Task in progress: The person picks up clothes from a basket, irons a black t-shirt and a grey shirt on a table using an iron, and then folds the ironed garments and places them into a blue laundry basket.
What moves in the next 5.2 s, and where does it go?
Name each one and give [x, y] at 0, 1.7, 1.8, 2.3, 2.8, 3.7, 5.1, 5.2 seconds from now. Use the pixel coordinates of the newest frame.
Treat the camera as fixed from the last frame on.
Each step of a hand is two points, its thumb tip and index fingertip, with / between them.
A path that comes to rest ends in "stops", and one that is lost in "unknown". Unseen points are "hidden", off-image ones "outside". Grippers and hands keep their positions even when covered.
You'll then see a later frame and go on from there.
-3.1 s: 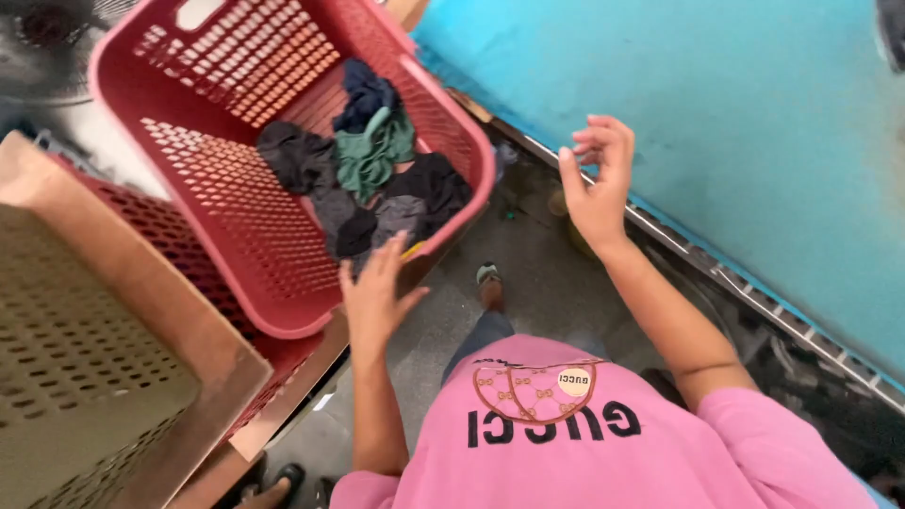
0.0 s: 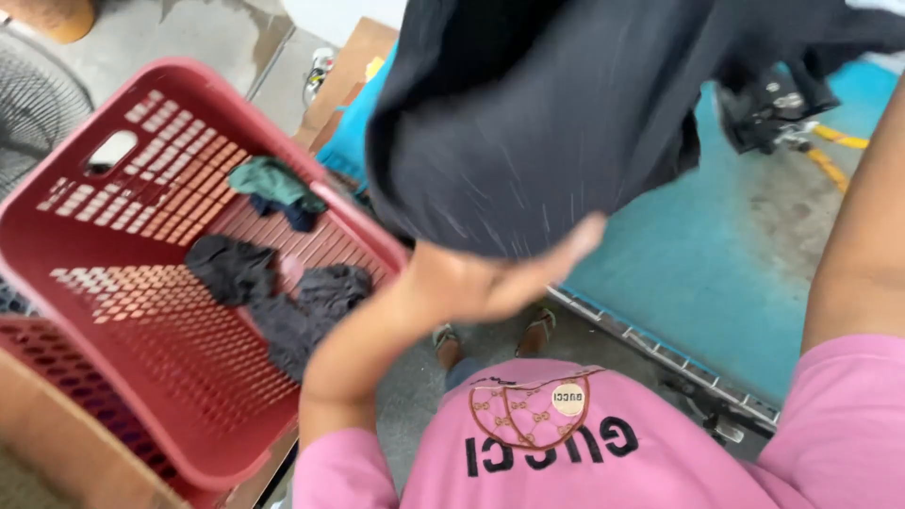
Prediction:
black t-shirt with colorful logo: [544, 120] outside [720, 51] [596, 120] [605, 128] outside [588, 93] [594, 94]
black steam iron: [771, 106] [771, 106] [771, 106] [771, 106] [771, 106] [771, 106] [753, 156] [679, 183]
left hand: [571, 244]/[595, 225] outside outside [570, 231]/[547, 217] [520, 260]/[531, 251] outside [533, 207]/[528, 210] [526, 207]/[521, 212]
right hand: [786, 309]/[668, 193] outside outside [725, 252]/[753, 256] [829, 256]/[826, 259] outside [687, 173]/[727, 176] [615, 224]/[641, 212]

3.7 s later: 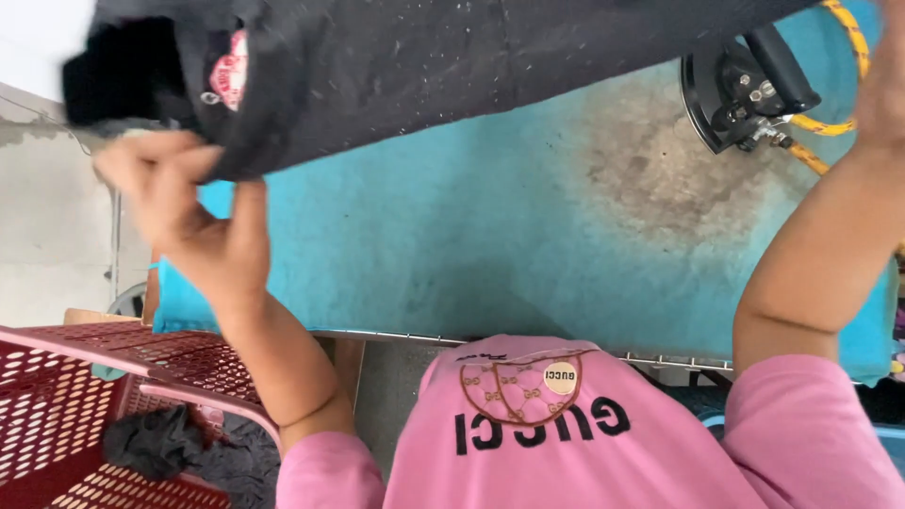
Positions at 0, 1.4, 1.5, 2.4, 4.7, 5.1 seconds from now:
black t-shirt with colorful logo: [424, 64] [396, 141] [406, 135] [398, 144] [396, 92] [479, 160]
black steam iron: [742, 88] [544, 170] [484, 235] [524, 202] hidden [744, 149]
left hand: [238, 163]/[228, 163] [391, 273]/[388, 276] [386, 274]/[385, 278] [375, 293]/[380, 294] outside/[12, 164] [290, 292]/[283, 300]
right hand: [886, 10]/outside [505, 199]/[550, 175] [456, 285]/[484, 250] [487, 180]/[531, 178] [823, 217]/[841, 214] [674, 295]/[686, 296]

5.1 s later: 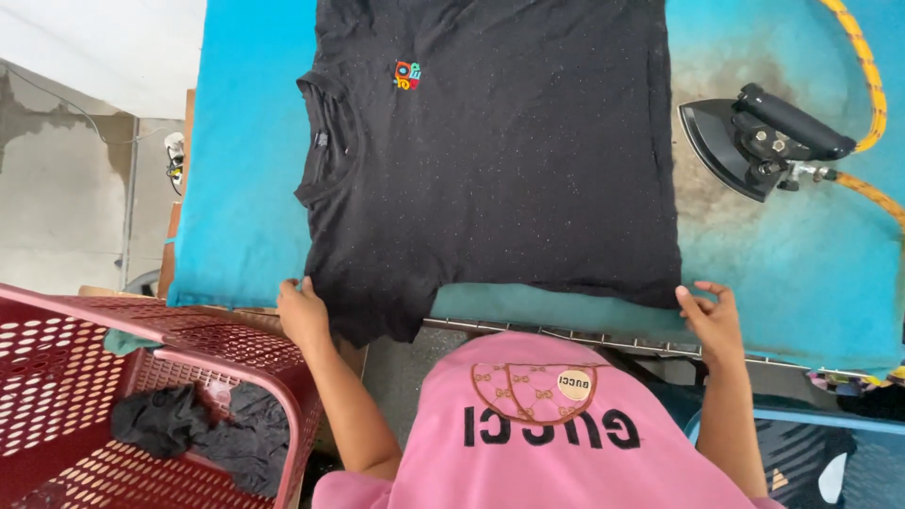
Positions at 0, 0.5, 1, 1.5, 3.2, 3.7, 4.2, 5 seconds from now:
black t-shirt with colorful logo: [488, 156] [498, 186] [506, 192] [505, 198] [505, 198] [481, 167] [492, 171] [491, 175]
black steam iron: [756, 141] [756, 141] [756, 141] [756, 141] [477, 134] [571, 179] [546, 287] [682, 44]
left hand: [302, 273]/[294, 282] [320, 291]/[300, 294] [326, 67]/[316, 74] [272, 106]/[279, 111] [295, 181]/[273, 176] [294, 258]/[295, 269] [286, 263]/[290, 269] [302, 128]/[287, 120]
right hand: [682, 286]/[693, 287] [706, 333]/[708, 337] [655, 7]/[680, 9] [722, 100]/[775, 52] [438, 128]/[491, 121] [557, 216]/[583, 183] [520, 318]/[555, 296] outside/[719, 22]

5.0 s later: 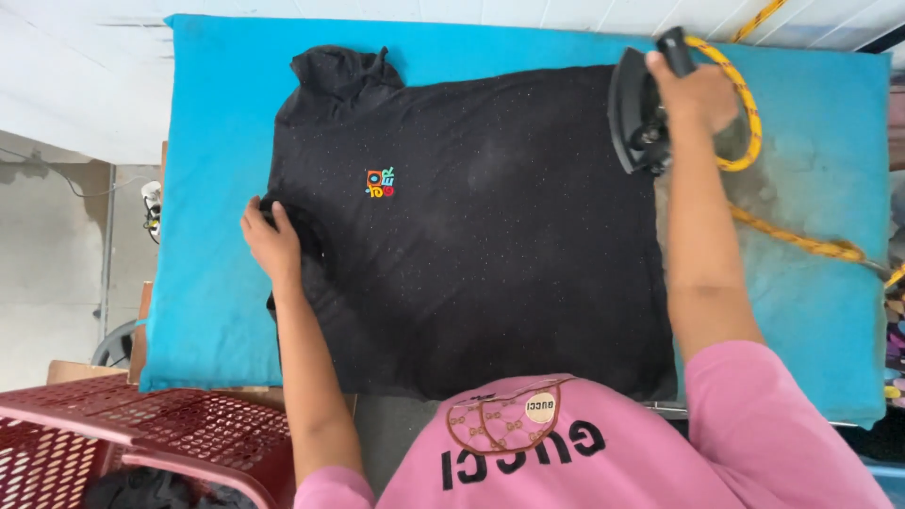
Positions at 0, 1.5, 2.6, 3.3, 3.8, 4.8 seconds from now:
black t-shirt with colorful logo: [474, 226] [502, 130] [495, 232] [496, 227] [493, 212] [394, 273]
black steam iron: [653, 106] [752, 139] stops
left hand: [276, 207]/[260, 198] [154, 192]/[118, 192] [348, 301]/[337, 287] [307, 199]/[291, 195] [287, 122]/[290, 117] [294, 261]/[348, 230]
right hand: [650, 54]/[687, 87] [841, 162]/[844, 164] [502, 248]/[512, 241] [579, 166]/[578, 147] [725, 136]/[715, 140] [377, 355]/[364, 284]

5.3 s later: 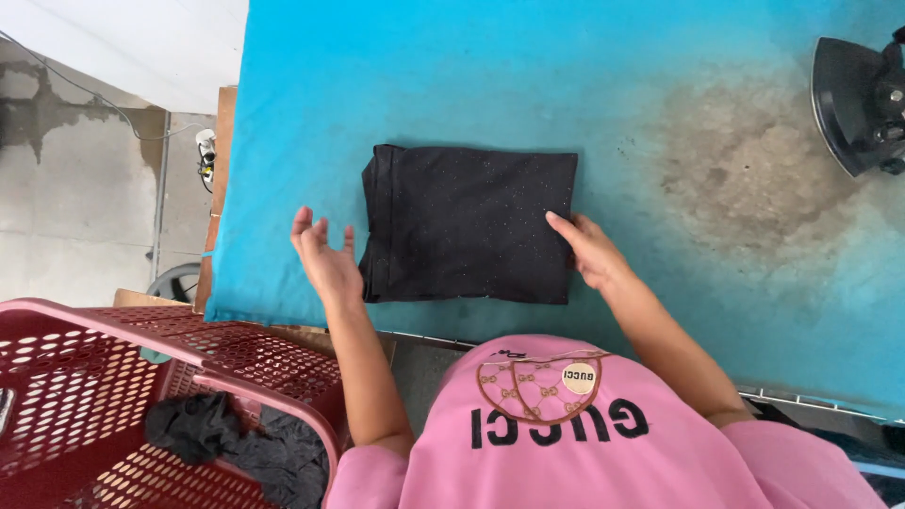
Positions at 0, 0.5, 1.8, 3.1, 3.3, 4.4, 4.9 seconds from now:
black t-shirt with colorful logo: [471, 223] [542, 137] [542, 175] [520, 182] [520, 182] [531, 177] [676, 389]
black steam iron: [863, 102] [863, 102] [863, 102] [541, 230] [582, 281] [666, 76] [666, 76]
left hand: [319, 226]/[302, 212] [403, 125]/[441, 119] [603, 156]/[577, 83] [466, 281]/[461, 280] [423, 243]/[420, 240] [501, 238]/[479, 240] [608, 388]/[603, 330]
right hand: [545, 212]/[556, 212] [546, 260]/[536, 244] [643, 225]/[664, 231] [497, 270]/[529, 234] [546, 308]/[579, 279] [603, 184]/[620, 187] [701, 416]/[697, 402]

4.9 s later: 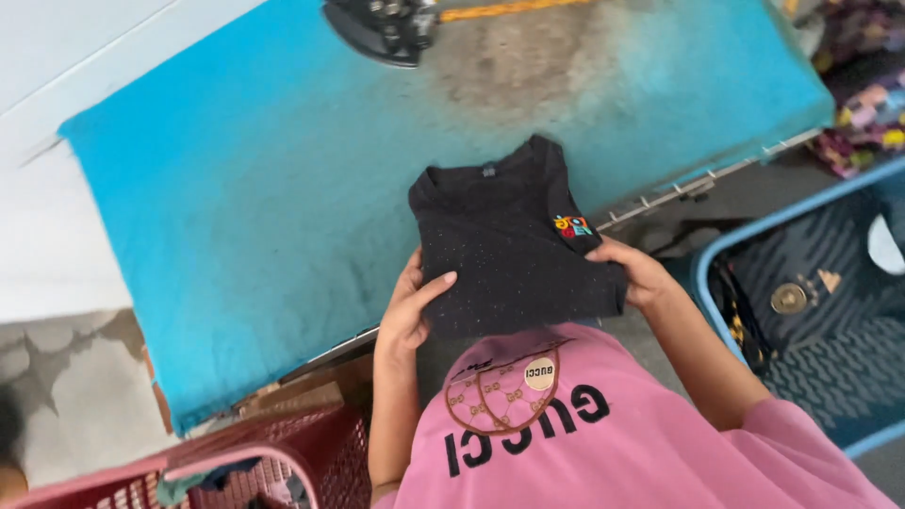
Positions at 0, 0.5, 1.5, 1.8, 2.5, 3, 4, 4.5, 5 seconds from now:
black t-shirt with colorful logo: [512, 243] outside [811, 276] [811, 276] hidden hidden hidden hidden hidden
black steam iron: [382, 25] [382, 25] [382, 25] [382, 25] hidden hidden outside outside outside
grey shirt: [316, 508] [316, 508] [316, 508] [316, 508] outside [248, 298] [286, 170] [299, 66] [416, 60]
left hand: [454, 276]/[440, 237] [893, 228]/outside outside [307, 484]/[269, 487] outside/[213, 493] outside [396, 176]/[365, 140] [190, 72]/[186, 78] [116, 36]/[104, 27]
right hand: [591, 258]/[586, 250] outside [722, 213]/[736, 203] [554, 262]/[559, 257] [415, 345]/[410, 315] [382, 163]/[366, 108] outside outside [365, 231]/[334, 210]

